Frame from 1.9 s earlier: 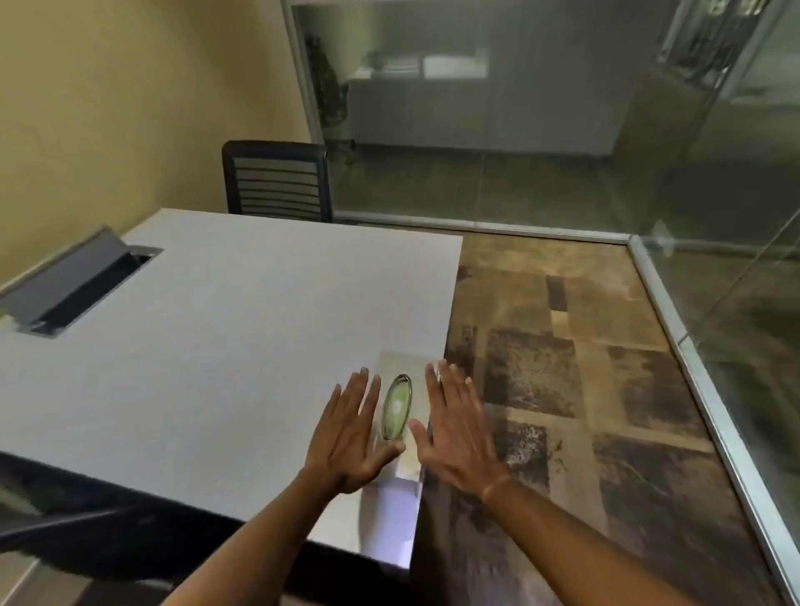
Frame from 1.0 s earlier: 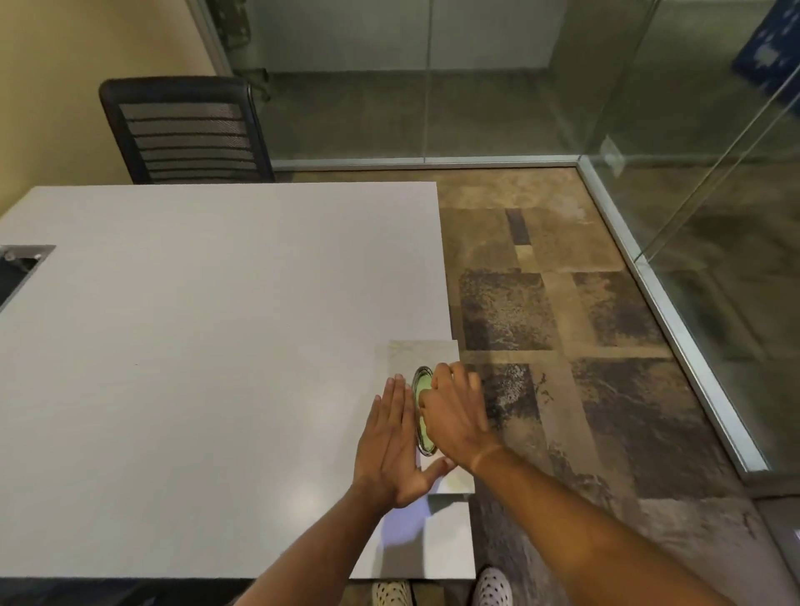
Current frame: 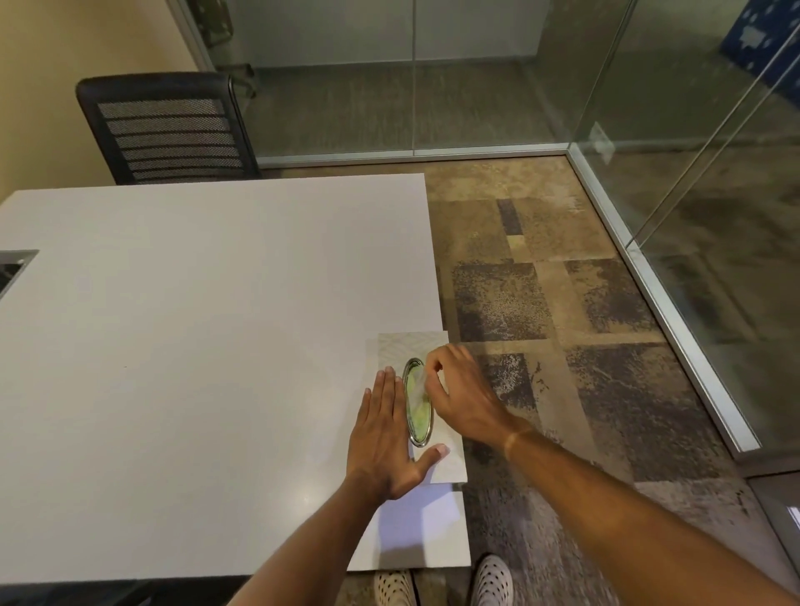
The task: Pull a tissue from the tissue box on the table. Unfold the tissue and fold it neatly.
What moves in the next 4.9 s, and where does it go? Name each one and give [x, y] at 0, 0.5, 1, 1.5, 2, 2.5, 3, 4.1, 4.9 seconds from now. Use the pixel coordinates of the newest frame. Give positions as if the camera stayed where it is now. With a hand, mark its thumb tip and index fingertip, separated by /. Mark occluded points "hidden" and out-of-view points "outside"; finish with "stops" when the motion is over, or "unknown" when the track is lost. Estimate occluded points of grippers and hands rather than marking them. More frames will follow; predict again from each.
white tissue: [419, 387] [445, 332] [458, 364] [464, 320] [463, 254] [461, 253] [467, 261] [469, 274] [465, 276]
left hand: [444, 442]/[401, 376] [445, 443]/[402, 377] [446, 443]/[403, 376] [414, 320]/[415, 302] [446, 223]/[447, 233] [443, 194]/[438, 204] [377, 182]/[377, 189] [412, 170]/[410, 173] [403, 197]/[394, 195]
right hand: [428, 368]/[429, 376] [474, 296]/[458, 307] [472, 315]/[460, 319] [473, 272]/[462, 281] [492, 214]/[485, 223] [465, 242]/[472, 222] [506, 270]/[506, 251] [482, 313]/[454, 273] [514, 275]/[525, 246]

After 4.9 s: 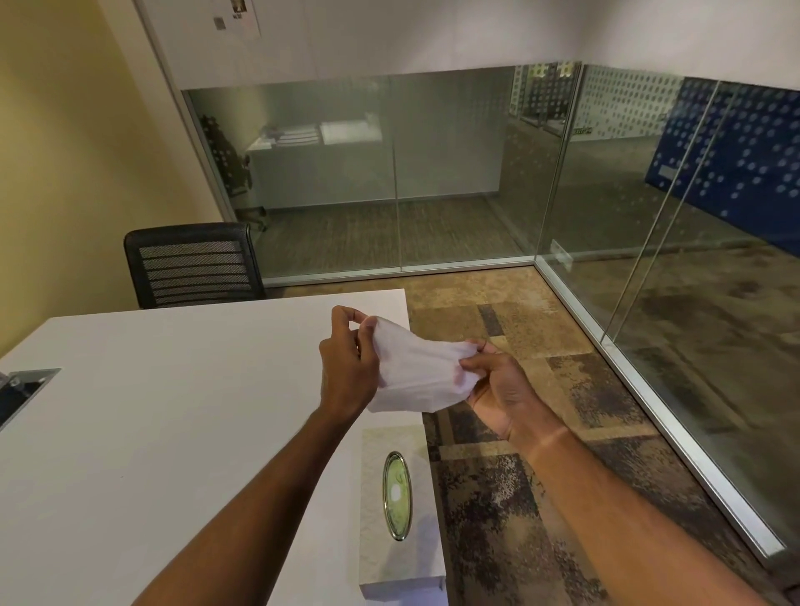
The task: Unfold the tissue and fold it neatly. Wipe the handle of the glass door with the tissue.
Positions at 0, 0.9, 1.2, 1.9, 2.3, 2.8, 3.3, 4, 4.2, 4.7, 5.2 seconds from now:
white tissue: [418, 371] [394, 379] [393, 395] [404, 375] [408, 378] [426, 366] [464, 384] outside outside outside outside
left hand: [368, 316]/[362, 315] [373, 319]/[364, 316] [394, 323]/[385, 318] [391, 319]/[384, 358] [392, 325]/[392, 344] [401, 327]/[407, 339] [443, 327]/[445, 344] outside/[791, 335] outside outside outside
right hand: [456, 369]/[460, 346] [417, 403]/[406, 372] [393, 367]/[402, 340] [425, 358]/[416, 368] [420, 374]/[425, 370] [465, 328]/[452, 363] [469, 362]/[467, 361] outside outside outside outside

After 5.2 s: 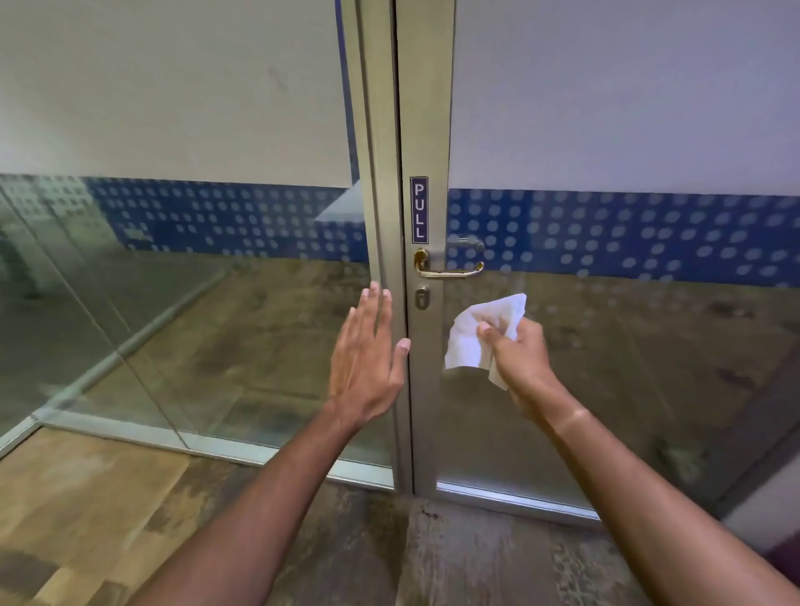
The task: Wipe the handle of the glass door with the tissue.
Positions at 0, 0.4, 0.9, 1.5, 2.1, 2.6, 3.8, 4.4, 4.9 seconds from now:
white tissue: [480, 331] [461, 281] [437, 250] [415, 253] [425, 254] [427, 262] [465, 274] [480, 269] [492, 273]
left hand: [402, 339]/[381, 289] [401, 300]/[384, 258] [406, 268]/[393, 231] [408, 261]/[392, 221] [404, 259]/[393, 224] stops
right hand: [483, 325]/[480, 324] [471, 290]/[456, 289] [445, 260]/[432, 243] [412, 266]/[413, 259] [413, 254]/[415, 266] [429, 281]/[426, 281] [477, 283]/[460, 270] [486, 285]/[473, 270] [500, 261]/[494, 254]

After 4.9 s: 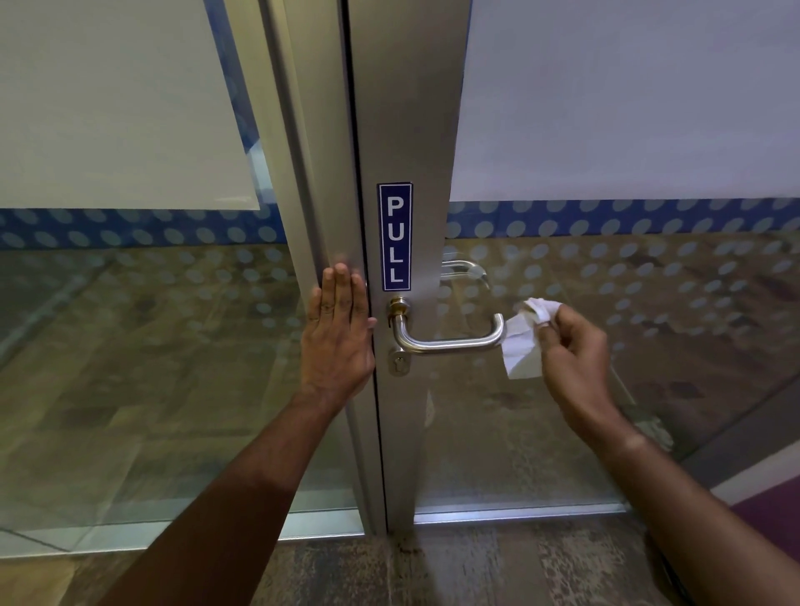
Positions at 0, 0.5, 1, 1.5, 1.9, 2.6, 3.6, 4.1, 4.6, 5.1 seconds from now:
white tissue: [525, 337] [452, 326] [399, 319] [382, 321] [380, 319] [377, 309] [406, 315] [384, 372] [376, 330] [383, 333]
right hand: [536, 316]/[523, 304] [451, 333]/[464, 357] [421, 325]/[416, 321] [398, 328]/[395, 307] [385, 327]/[394, 308] [394, 312]/[392, 301] [413, 320]/[411, 326] [394, 374]/[384, 373] [370, 334]/[379, 319] [381, 342]/[393, 332]

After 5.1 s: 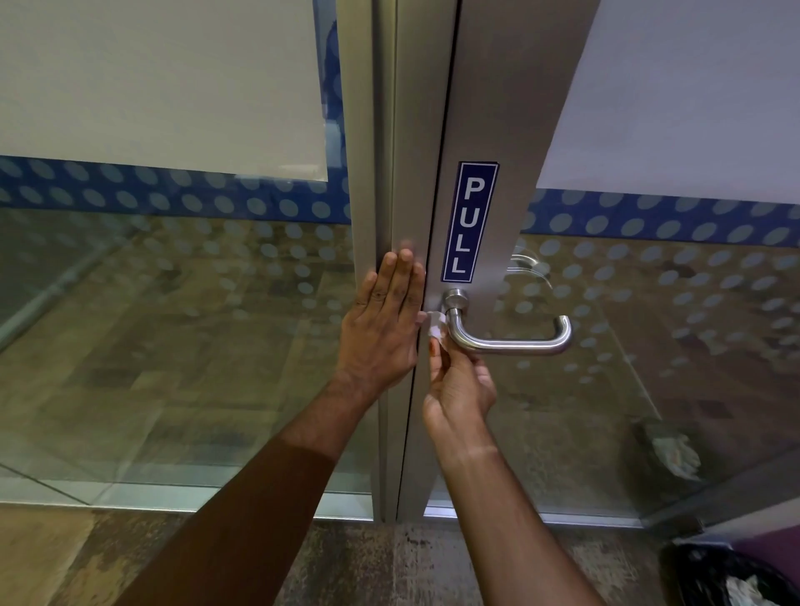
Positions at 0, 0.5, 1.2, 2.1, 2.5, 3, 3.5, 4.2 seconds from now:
white tissue: [436, 326] [473, 320] [471, 403] [500, 370] [472, 329] [479, 314] [469, 381] [489, 367]
right hand: [432, 335]/[447, 327] [466, 318]/[475, 312] [472, 397]/[479, 386] [481, 361]/[491, 373] [464, 348]/[475, 330] [468, 316]/[477, 311] [469, 381]/[470, 371] [469, 366]/[477, 352]

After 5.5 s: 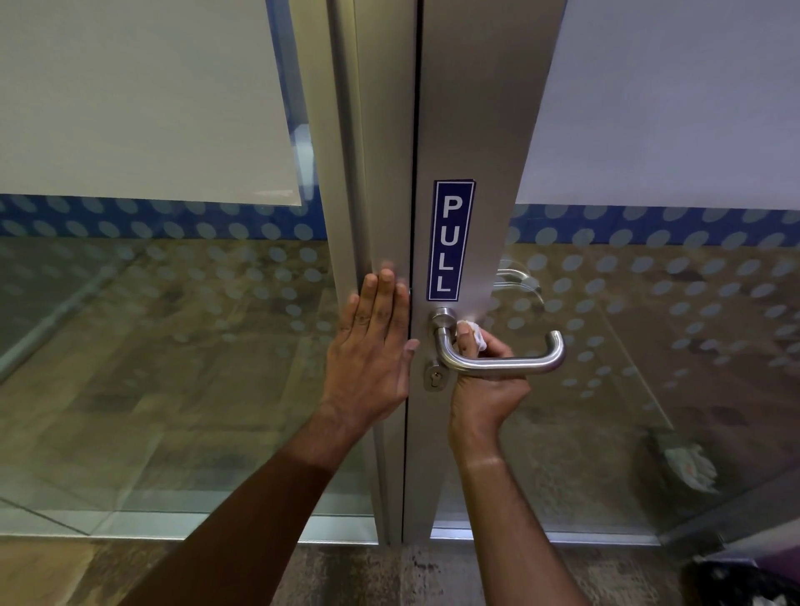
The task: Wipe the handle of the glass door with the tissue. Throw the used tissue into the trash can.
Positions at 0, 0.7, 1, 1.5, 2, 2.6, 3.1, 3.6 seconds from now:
white tissue: [474, 335] [471, 347] [461, 384] [480, 390] [566, 422] outside outside outside
left hand: [414, 336]/[396, 276] [417, 338]/[396, 278] [416, 339]/[393, 277] [416, 342]/[393, 276] [503, 431]/[482, 352] outside outside outside
right hand: [465, 326]/[470, 325] [467, 346]/[474, 345] [455, 381]/[466, 381] [475, 382]/[486, 382] [554, 421]/[573, 411] outside outside outside

